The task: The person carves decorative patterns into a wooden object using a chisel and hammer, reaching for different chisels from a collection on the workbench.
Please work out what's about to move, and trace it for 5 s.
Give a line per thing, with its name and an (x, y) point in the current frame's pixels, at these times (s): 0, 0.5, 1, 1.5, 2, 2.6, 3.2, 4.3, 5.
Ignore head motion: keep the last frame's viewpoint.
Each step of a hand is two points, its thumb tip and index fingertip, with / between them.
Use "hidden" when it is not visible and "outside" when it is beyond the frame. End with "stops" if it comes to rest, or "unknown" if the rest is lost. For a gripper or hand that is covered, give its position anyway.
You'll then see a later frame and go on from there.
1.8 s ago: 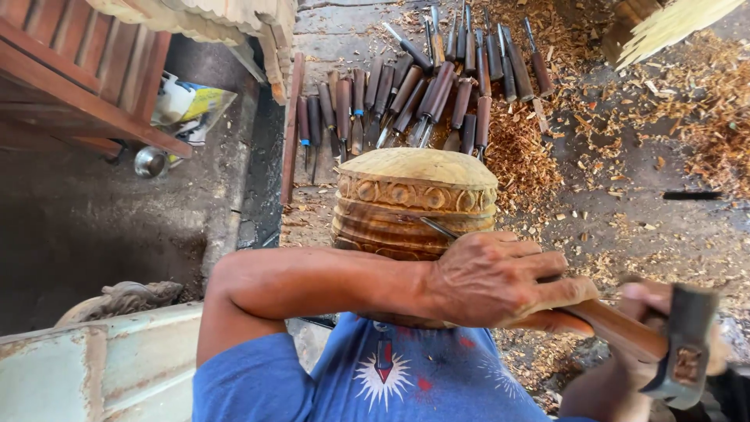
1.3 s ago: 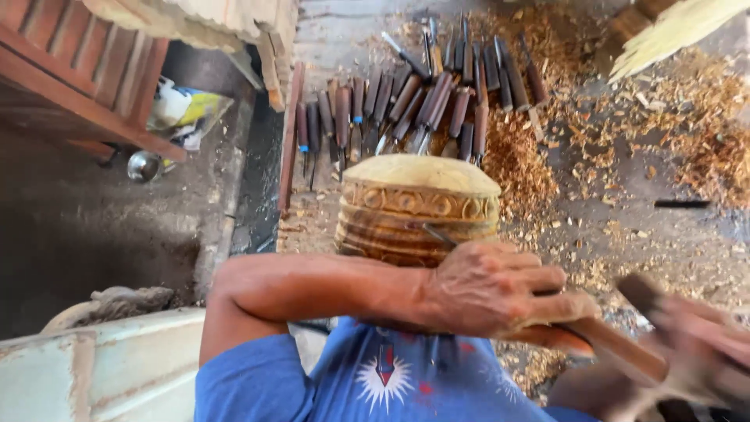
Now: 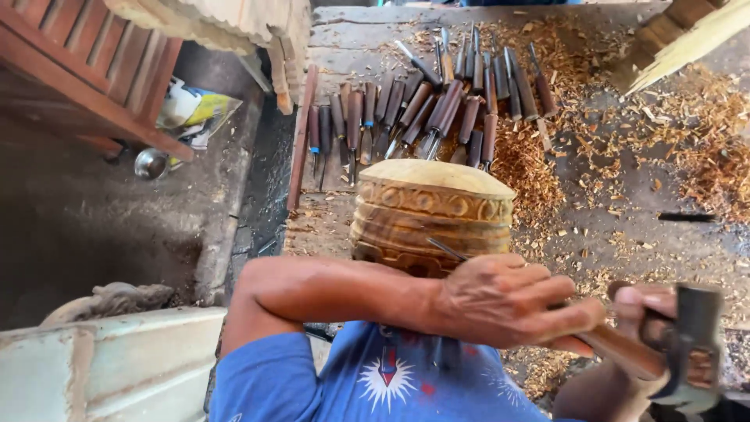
carved wooden pot: (429, 237) (429, 237) (429, 237) (429, 237) (429, 237) (429, 237) (448, 249) (458, 265) (449, 250)
wooden-handled chisel: (588, 333) (596, 339) (587, 320) (582, 321) (589, 305) (399, 176) (399, 145) (407, 149) (552, 370)
claw hammer with dark wooden handle: (687, 342) (733, 352) (699, 336) (696, 360) (677, 342) (579, 223) (589, 215) (591, 215) (590, 226)
left hand: (584, 358)/(587, 312) (589, 362)/(593, 317) (573, 342)/(587, 298) (571, 351)/(584, 301) (576, 336)/(579, 289) (414, 192)/(385, 148) (397, 162)/(395, 140) (406, 164)/(402, 147) (524, 341)/(537, 326)
right hand: (628, 305)/(648, 295) (687, 312)/(712, 317) (710, 339)/(692, 344) (661, 316)/(657, 317) (633, 295)/(636, 290) (531, 223)/(541, 214) (544, 215)/(547, 197) (549, 220)/(552, 202) (549, 225)/(555, 209)

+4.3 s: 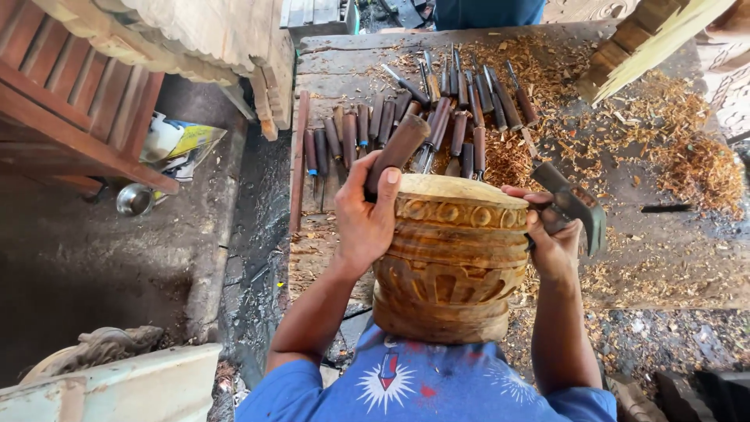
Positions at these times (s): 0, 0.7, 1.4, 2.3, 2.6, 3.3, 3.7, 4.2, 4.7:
carved wooden pot: (450, 258) (438, 247) (407, 233) stops
wooden-handled chisel: (394, 155) (544, 349) (578, 312) (570, 297) (568, 285) (577, 348) (569, 288) (576, 246) (572, 257)
claw hammer with dark wooden handle: (567, 209) (567, 217) (716, 324) (723, 347) (706, 316) (641, 283) (641, 271) (672, 276) (705, 281)
left hand: (394, 168)/(389, 154) (516, 326)/(527, 309) (565, 336)/(577, 289) (565, 323)/(567, 274) (559, 320)/(556, 268) (556, 332)/(560, 326) (552, 302)/(554, 267) (567, 271)/(559, 232) (555, 276)/(561, 233)
right hand: (530, 215)/(531, 199) (530, 220)/(534, 204) (697, 309)/(705, 287) (692, 324)/(716, 311) (703, 327)/(710, 310) (590, 261)/(606, 265) (588, 255)/(601, 258) (673, 261)/(658, 276) (681, 257)/(684, 270)

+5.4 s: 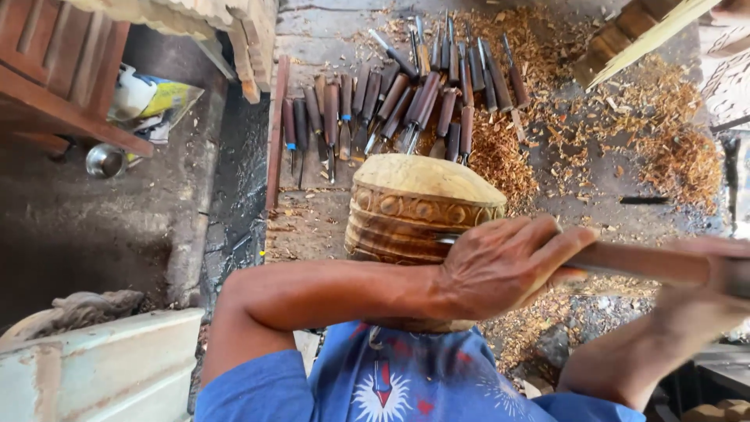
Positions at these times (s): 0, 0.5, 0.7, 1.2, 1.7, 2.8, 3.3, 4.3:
wooden-handled chisel: (598, 257) (584, 250) (589, 291) (602, 263) (600, 278) (606, 321) (597, 265) (595, 276)
claw hammer with dark wooden handle: (734, 277) (723, 274) (674, 282) (698, 301) (697, 278) (678, 305) (687, 308) (683, 270)
left hand: (579, 280)/(586, 238) (568, 273)/(571, 227) (568, 287)/(588, 257) (584, 288)/(588, 243) (583, 298)/(593, 251) (581, 307)/(613, 293) (578, 291)/(584, 241) (572, 301)/(581, 250)
right hand: (678, 247)/(683, 258) (689, 255)/(697, 255) (621, 268)/(646, 261) (702, 278)/(709, 283) (686, 272)/(692, 274) (663, 281)/(672, 289) (689, 293)/(697, 294) (683, 266)/(689, 266)

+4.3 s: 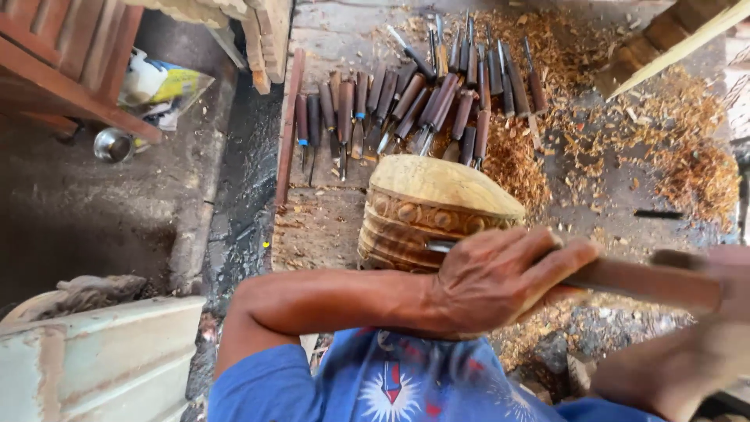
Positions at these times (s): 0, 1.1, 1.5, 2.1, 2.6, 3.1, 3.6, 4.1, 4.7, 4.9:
wooden-handled chisel: (604, 274) (619, 284) (605, 258) (582, 270) (432, 145) (278, 210) (324, 203) (321, 206) (302, 200) (307, 210)
claw hammer with dark wooden handle: (694, 265) (735, 255) (731, 245) (725, 293) (736, 254) (605, 207) (333, 152) (257, 38) outside (223, 19)
left hand: (578, 300)/(590, 247) (591, 308)/(612, 255) (584, 285)/(587, 234) (569, 291)/(568, 243) (423, 189)/(409, 149) (342, 213)/(323, 201) (361, 205)/(348, 198) (368, 204)/(352, 188) (360, 203)/(342, 192) (360, 210)/(346, 193)
right hand: (694, 261)/(701, 261) (693, 253)/(703, 252) (694, 253)/(705, 252) (671, 253)/(681, 252) (683, 238)/(701, 240) (600, 214)/(613, 197) (377, 135)/(354, 126) (211, 116)/(183, 86) (171, 95)/(146, 75) (161, 97)/(134, 77)

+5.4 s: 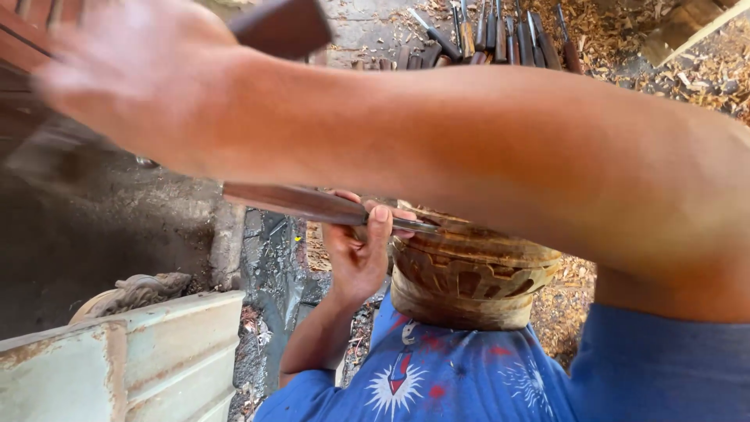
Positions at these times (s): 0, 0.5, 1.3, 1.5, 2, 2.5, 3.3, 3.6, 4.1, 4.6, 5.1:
wooden-handled chisel: (326, 207) (342, 222) hidden hidden hidden hidden hidden hidden hidden hidden hidden
claw hammer with dark wooden handle: (264, 33) (258, 76) (208, 72) (226, 95) (200, 79) (213, 90) (201, 107) (239, 96) (257, 76) (232, 79) (253, 113)
left hand: (381, 210)/(364, 203) (388, 212)/(378, 200) (362, 220)/(349, 215) (361, 229)/(344, 220) (361, 230)/(358, 229) (384, 245)/(375, 237) (397, 252)/(383, 231) (371, 239)/(354, 217) (368, 244)/(363, 228) (374, 245)/(371, 228) (377, 242)/(373, 220)
right hand: (234, 134)/(177, 105) (212, 138)/(177, 122) (151, 159)/(130, 166) (198, 189)/(159, 177) (214, 181)/(150, 170) (143, 186)/(118, 185) (229, 203)/(207, 204) (242, 186)/(218, 189) (228, 172)/(203, 175) (229, 172)/(175, 167) (265, 180)/(207, 163)

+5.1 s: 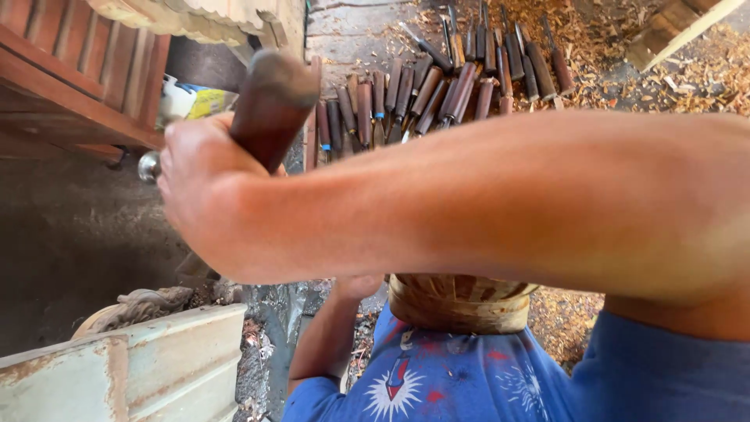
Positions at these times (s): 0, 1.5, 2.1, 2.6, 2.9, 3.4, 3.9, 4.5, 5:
claw hammer with dark wooden handle: (265, 123) (276, 48) (266, 41) (296, 57) (306, 74) (281, 100) (266, 63) (252, 19) (286, 51)
left hand: (382, 249)/(378, 228) (390, 222)/(384, 208) (391, 226)/(395, 220) (402, 238)/(403, 240) (398, 248)/(392, 244) (405, 258)/(403, 258) (400, 246)/(398, 252) (396, 226)/(406, 227) (396, 228)/(399, 246)
right hand: (275, 186)/(221, 170) (243, 122)/(198, 108) (214, 150)/(165, 127) (256, 176)/(179, 147) (262, 180)/(206, 161) (258, 188)/(211, 177) (210, 178)/(174, 175) (218, 165)/(155, 142) (211, 163)/(146, 136)

